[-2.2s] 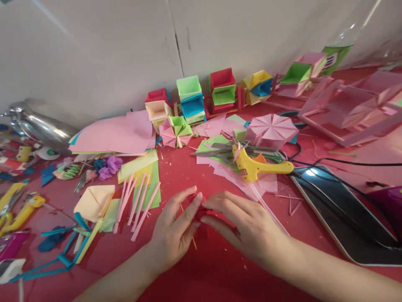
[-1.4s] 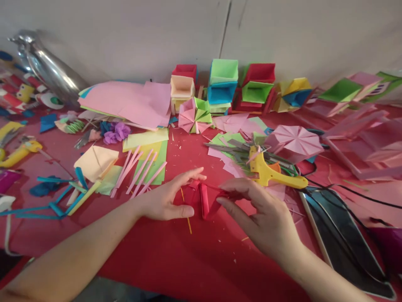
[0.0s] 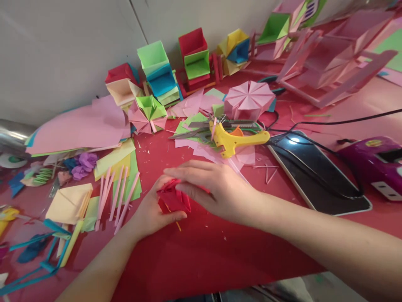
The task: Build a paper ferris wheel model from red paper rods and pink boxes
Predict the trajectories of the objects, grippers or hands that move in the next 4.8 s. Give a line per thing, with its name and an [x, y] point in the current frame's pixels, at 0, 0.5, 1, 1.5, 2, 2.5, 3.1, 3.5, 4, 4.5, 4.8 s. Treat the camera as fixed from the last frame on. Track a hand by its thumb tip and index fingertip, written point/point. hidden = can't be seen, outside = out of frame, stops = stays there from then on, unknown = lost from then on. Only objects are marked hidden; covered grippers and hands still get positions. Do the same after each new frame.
red folded paper rod frame: [175, 197] [177, 198] [188, 176] [192, 173] [191, 173] [181, 177] [179, 178] [181, 180] [187, 178] [191, 178] [191, 177]
left hand: [187, 212]/[179, 178] [187, 219]/[183, 179] [196, 195]/[189, 162] [196, 194]/[188, 160] [195, 194]/[186, 160] [196, 195]/[189, 160] [197, 195]/[191, 160] [198, 201]/[189, 158] [198, 196]/[191, 160] stops
right hand: [181, 183]/[167, 177] [191, 180]/[191, 182] [196, 164]/[194, 165] [196, 161]/[196, 164] [194, 160]/[194, 164] [192, 170]/[175, 165] [185, 172]/[171, 167] [184, 167]/[174, 167] [188, 166]/[180, 157] [196, 193]/[193, 196] [195, 193]/[194, 197]

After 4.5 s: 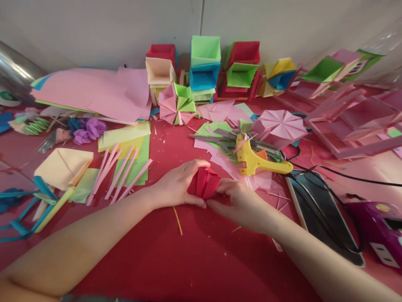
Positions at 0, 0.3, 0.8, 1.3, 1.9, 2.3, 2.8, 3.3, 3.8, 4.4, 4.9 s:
red folded paper rod frame: [207, 184] [206, 183] [207, 179] [201, 172] [200, 178] [200, 181] [200, 178] [199, 178] stops
yellow hot glue gun: [254, 160] [254, 160] [254, 160] [254, 160] [254, 160] [254, 160] [254, 160] [254, 160] [254, 160] [257, 153] [307, 195]
left hand: [207, 207]/[212, 168] [207, 207]/[212, 168] [207, 206]/[210, 165] [206, 201]/[207, 163] [209, 204]/[211, 163] [209, 205]/[210, 166] [212, 200]/[210, 161] [211, 197]/[210, 166] [206, 202]/[210, 168] [203, 198]/[207, 165] [205, 197]/[209, 164]
right hand: [207, 201]/[203, 202] [207, 200]/[203, 203] [210, 199]/[211, 202] [211, 185]/[214, 174] [213, 177]/[207, 163] [212, 178]/[205, 167] [213, 177]/[206, 165] [212, 180]/[205, 163] [265, 164]/[259, 147] [273, 160]/[265, 139] [274, 192]/[268, 186]

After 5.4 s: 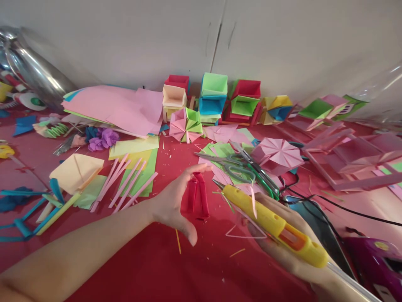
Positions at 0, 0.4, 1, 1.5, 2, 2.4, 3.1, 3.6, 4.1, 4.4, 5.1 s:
yellow hot glue gun: [270, 221] [256, 225] [254, 226] [258, 228] [260, 224] [273, 185] [268, 191] stops
left hand: [200, 248]/[206, 166] [217, 223]/[214, 173] [215, 216]/[211, 174] [215, 217]/[210, 176] [215, 217]/[210, 176] [213, 219]/[212, 179] [212, 222]/[214, 175] [212, 215]/[216, 183] [211, 209]/[217, 184] stops
right hand: [256, 224]/[250, 222] [243, 230]/[243, 224] [243, 229]/[246, 228] [245, 230]/[252, 234] [249, 223]/[249, 225] [275, 193]/[276, 182] [213, 198]/[211, 201] [217, 200]/[216, 202] [215, 196]/[215, 201] [216, 196]/[215, 201] [215, 195]/[218, 189]

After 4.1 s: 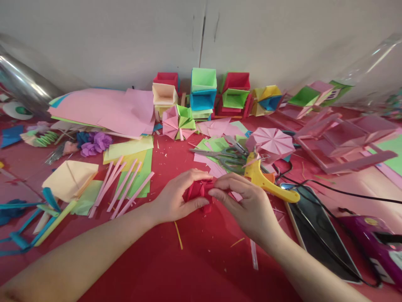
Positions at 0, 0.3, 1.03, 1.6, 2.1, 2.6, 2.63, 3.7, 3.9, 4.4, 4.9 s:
left hand: [208, 203]/[212, 177] [208, 202]/[212, 177] [209, 202]/[214, 177] [212, 207]/[216, 181] [211, 200]/[213, 183] [207, 196]/[212, 186] [207, 196]/[212, 186] [207, 194]/[210, 185] [206, 205]/[204, 166] [193, 217]/[203, 178] [201, 219]/[203, 179]
right hand: [211, 190]/[212, 194] [212, 189]/[211, 194] [211, 188]/[214, 183] [212, 191]/[210, 186] [212, 192]/[213, 189] [212, 190]/[212, 187] [212, 190]/[212, 187] [211, 190]/[211, 186] [213, 188]/[214, 182] [216, 188]/[213, 177] [213, 192]/[208, 183]

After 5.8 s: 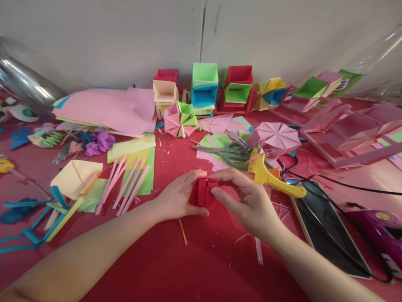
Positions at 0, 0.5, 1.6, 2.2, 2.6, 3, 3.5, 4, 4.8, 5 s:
right hand: [215, 189]/[210, 179] [215, 187]/[209, 176] [213, 180]/[208, 178] [210, 176]/[208, 181] [221, 188]/[216, 189] [211, 207]/[209, 208] [216, 210]/[214, 205] [218, 189]/[211, 177] [214, 192]/[206, 172] [215, 199]/[209, 167]

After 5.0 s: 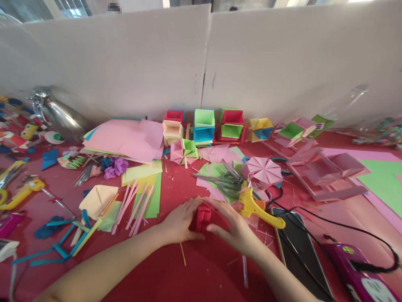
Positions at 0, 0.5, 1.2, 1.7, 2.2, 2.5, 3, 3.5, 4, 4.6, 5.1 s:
red folded paper rod frame: [202, 218] [202, 217] [205, 214] [211, 208] [209, 198] [210, 198] [212, 197] [211, 198] [210, 199] [209, 200] [209, 196]
left hand: [204, 242]/[205, 201] [208, 235]/[204, 194] [208, 220]/[206, 189] [213, 201]/[212, 196] [214, 182]/[212, 190] [216, 182]/[211, 191] [219, 185]/[215, 187] [214, 183]/[214, 181] [214, 188]/[215, 185] [210, 191]/[212, 190] [211, 191]/[213, 190]
right hand: [208, 228]/[204, 200] [211, 219]/[207, 202] [217, 216]/[208, 205] [223, 196]/[216, 193] [220, 182]/[217, 187] [221, 183]/[214, 184] [221, 183]/[216, 179] [219, 185]/[216, 181] [221, 189]/[217, 188] [220, 192]/[215, 192] [221, 193]/[217, 192]

